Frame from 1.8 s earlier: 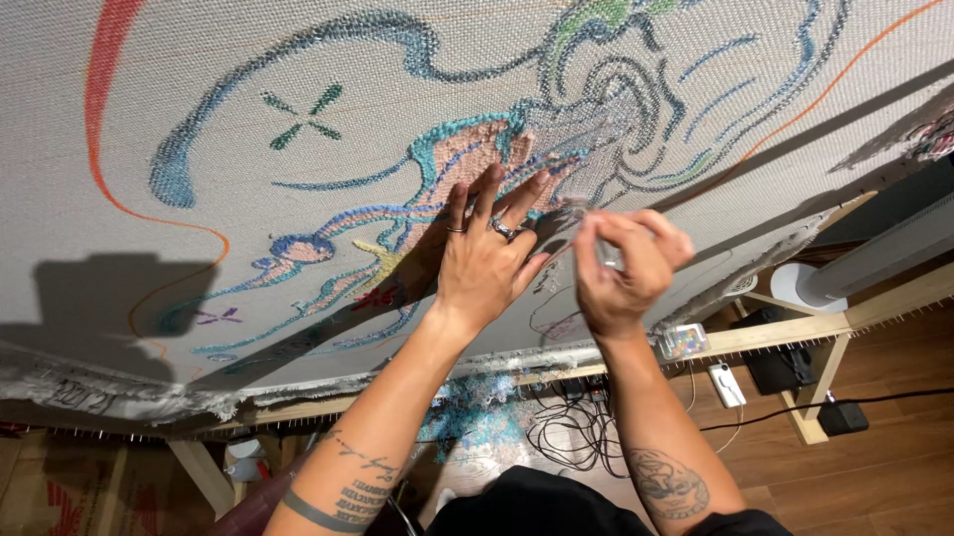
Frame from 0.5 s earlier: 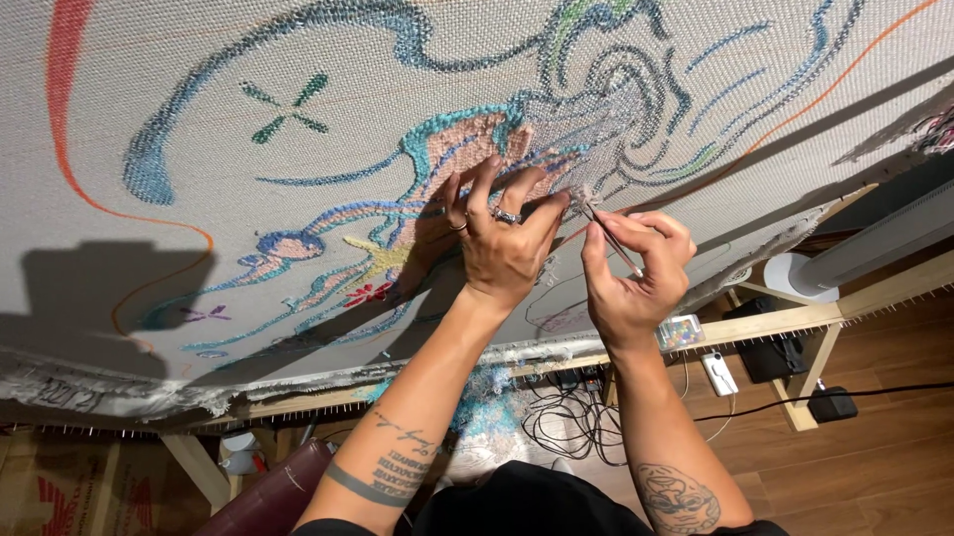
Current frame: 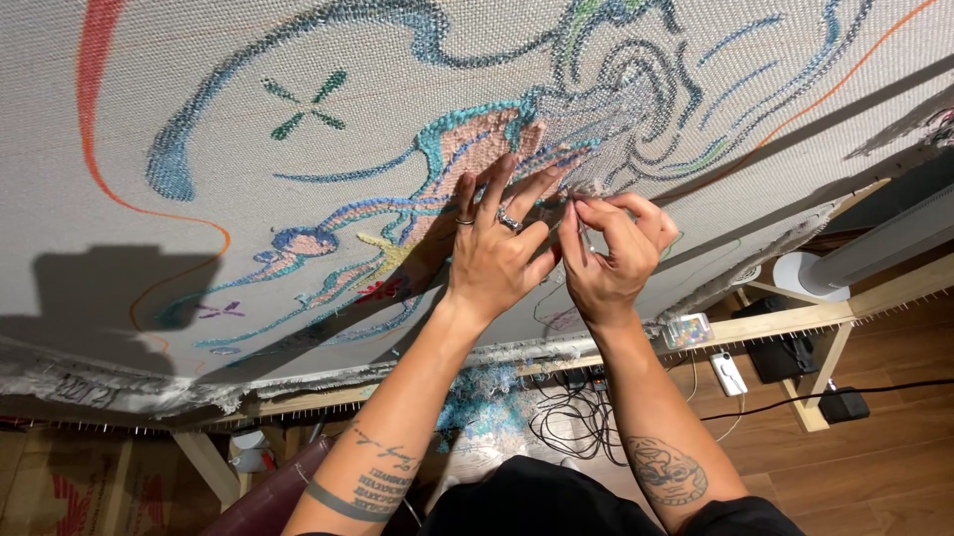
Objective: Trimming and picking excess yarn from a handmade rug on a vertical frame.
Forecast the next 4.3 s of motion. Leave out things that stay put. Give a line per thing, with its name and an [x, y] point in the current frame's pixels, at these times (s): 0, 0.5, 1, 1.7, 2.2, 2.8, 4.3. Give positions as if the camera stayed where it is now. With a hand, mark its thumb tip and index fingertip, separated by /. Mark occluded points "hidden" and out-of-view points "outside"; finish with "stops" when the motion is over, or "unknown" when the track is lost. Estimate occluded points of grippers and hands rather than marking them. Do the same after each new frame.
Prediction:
metal tweezers: [583, 231] [588, 228] [593, 237] [602, 238] [578, 234] [582, 239] [607, 234]
left hand: [564, 234]/[546, 226] [562, 236]/[537, 231] [563, 235]/[537, 231] [569, 228]/[547, 218] [553, 227]/[545, 203] [550, 228]/[541, 209] [551, 236]/[538, 218]
right hand: [567, 200]/[573, 206] [570, 205]/[579, 209] [575, 213]/[583, 215] [585, 217]/[595, 212] [559, 212]/[566, 215] [564, 216]/[574, 219] [585, 206]/[591, 208]

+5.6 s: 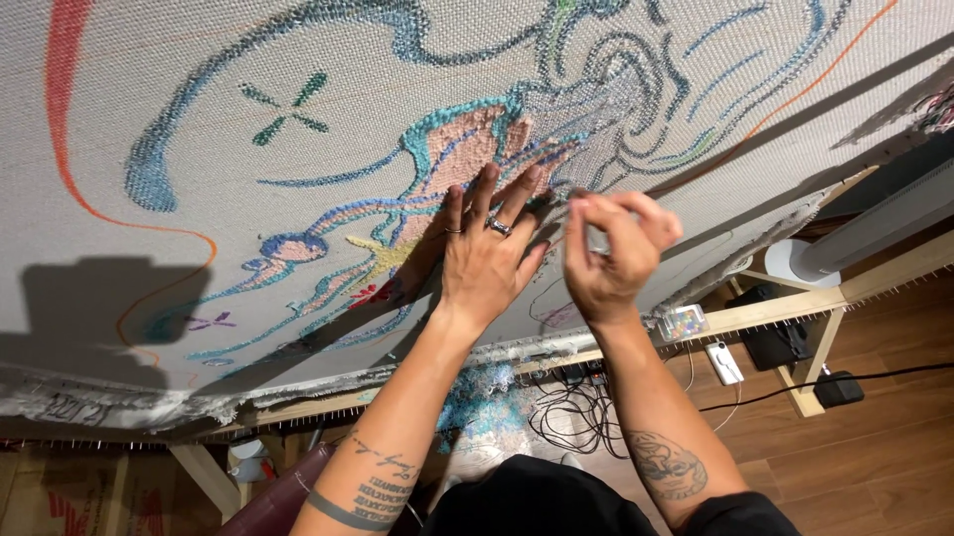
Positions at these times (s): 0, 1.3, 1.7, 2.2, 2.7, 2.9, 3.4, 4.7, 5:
metal tweezers: [590, 231] [604, 225] [566, 223] [575, 223] [631, 223] [624, 230] [615, 202] [560, 225] [567, 231]
left hand: [546, 238]/[532, 216] [543, 243]/[533, 224] [536, 245]/[543, 210] [539, 246]/[546, 210] [553, 238]/[538, 219] [560, 224]/[545, 210] [553, 187]/[552, 182] [532, 212]/[513, 216] [533, 214]/[512, 219]
right hand: [573, 199]/[574, 207] [584, 195]/[588, 202] [546, 196]/[557, 204] [554, 199]/[568, 205] [600, 206]/[613, 207] [598, 227]/[607, 223] [593, 193]/[603, 189] [538, 201]/[543, 204] [542, 206]/[550, 207]

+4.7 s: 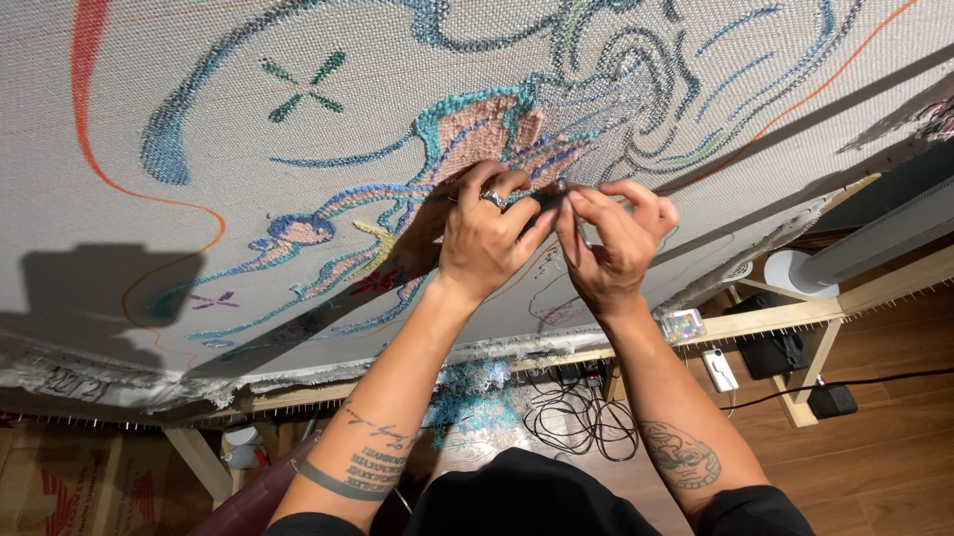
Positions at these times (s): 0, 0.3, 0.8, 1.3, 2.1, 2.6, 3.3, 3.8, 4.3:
metal tweezers: [581, 222] [588, 228] [628, 228] [625, 232] [617, 237] [662, 232] [638, 259] [649, 261] [620, 243]
left hand: [552, 208]/[533, 212] [553, 211]/[531, 215] [556, 215]/[534, 214] [557, 196]/[563, 187] [554, 237]/[550, 217] [567, 218]/[564, 212] [607, 230]/[625, 196] [608, 227]/[619, 193] [587, 219]/[598, 181]
right hand: [561, 197]/[565, 201] [565, 202]/[573, 204] [604, 203]/[609, 202] [604, 219]/[610, 212] [603, 233]/[599, 224] [641, 231]/[636, 229] [635, 249]/[626, 247] [648, 253]/[628, 242] [612, 228]/[603, 228]

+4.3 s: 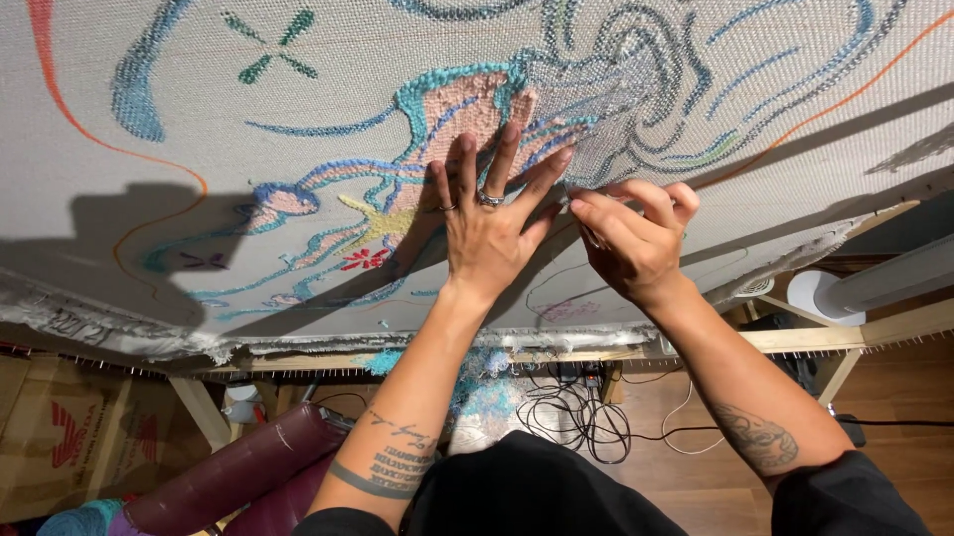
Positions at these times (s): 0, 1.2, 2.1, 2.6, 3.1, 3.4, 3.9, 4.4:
right hand: [577, 206]/[568, 206] [580, 213]/[565, 207] [571, 224]/[560, 224] [580, 210]/[562, 203] [575, 207]/[569, 207] [574, 209]/[565, 210] [568, 214]/[568, 207] [567, 217]/[568, 213]

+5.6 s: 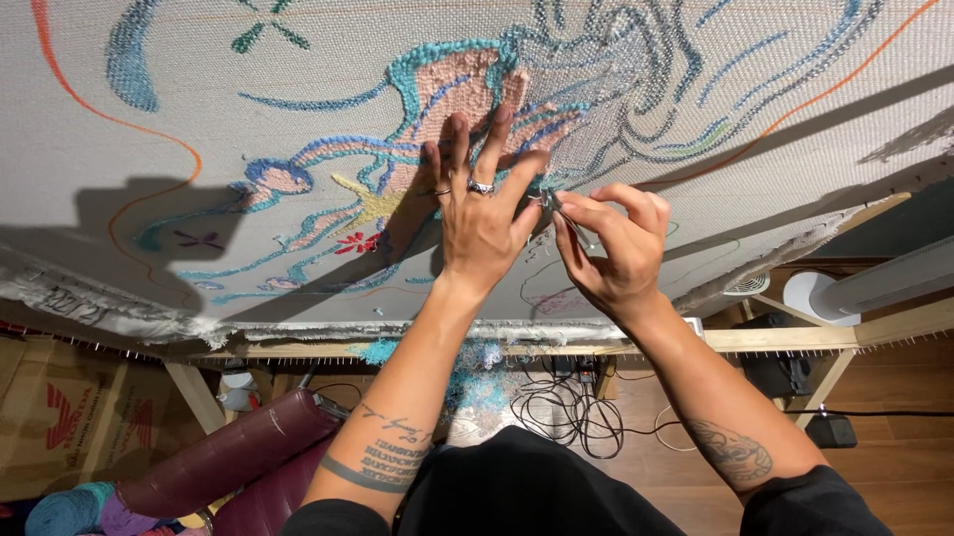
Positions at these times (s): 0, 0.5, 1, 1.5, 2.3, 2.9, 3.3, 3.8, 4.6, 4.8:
metal tweezers: [571, 226] [621, 224] [598, 219] [574, 211] [566, 209] [596, 215] [573, 207] [566, 209] [567, 213] [561, 207]
left hand: [541, 190]/[549, 154] [553, 182]/[551, 176] [538, 207]/[529, 212] [539, 215]/[522, 222] [538, 205]/[551, 160] stops
right hand: [555, 209]/[559, 207] [603, 212]/[611, 209] [581, 196]/[591, 194] [556, 195]/[563, 198] [552, 194]/[560, 194] [577, 199]/[587, 203] [559, 189]/[565, 194] [551, 191]/[561, 195] [550, 195]/[558, 196] [546, 186]/[550, 192]

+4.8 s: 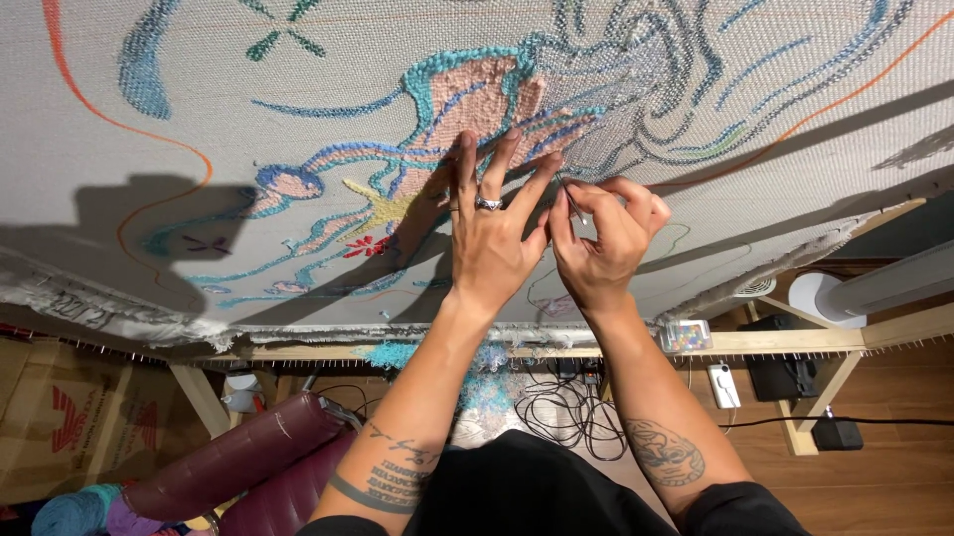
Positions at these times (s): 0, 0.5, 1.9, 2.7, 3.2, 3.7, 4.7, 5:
metal tweezers: [577, 207] [591, 212] [630, 206] [619, 215] [579, 205] [610, 203] [586, 219] [589, 214]
left hand: [549, 207]/[565, 158] [550, 205]/[560, 154] [550, 205]/[558, 154] [548, 207]/[557, 153] [549, 207]/[558, 156] [565, 209]/[562, 176] [563, 212]/[545, 202] [564, 210]/[545, 201]
right hand: [562, 186]/[565, 191] [574, 190]/[579, 192] [611, 181]/[618, 182] [603, 188]/[604, 192] [567, 181]/[572, 185] [589, 203]/[597, 198] [569, 197]/[577, 193] [579, 191]/[579, 191]

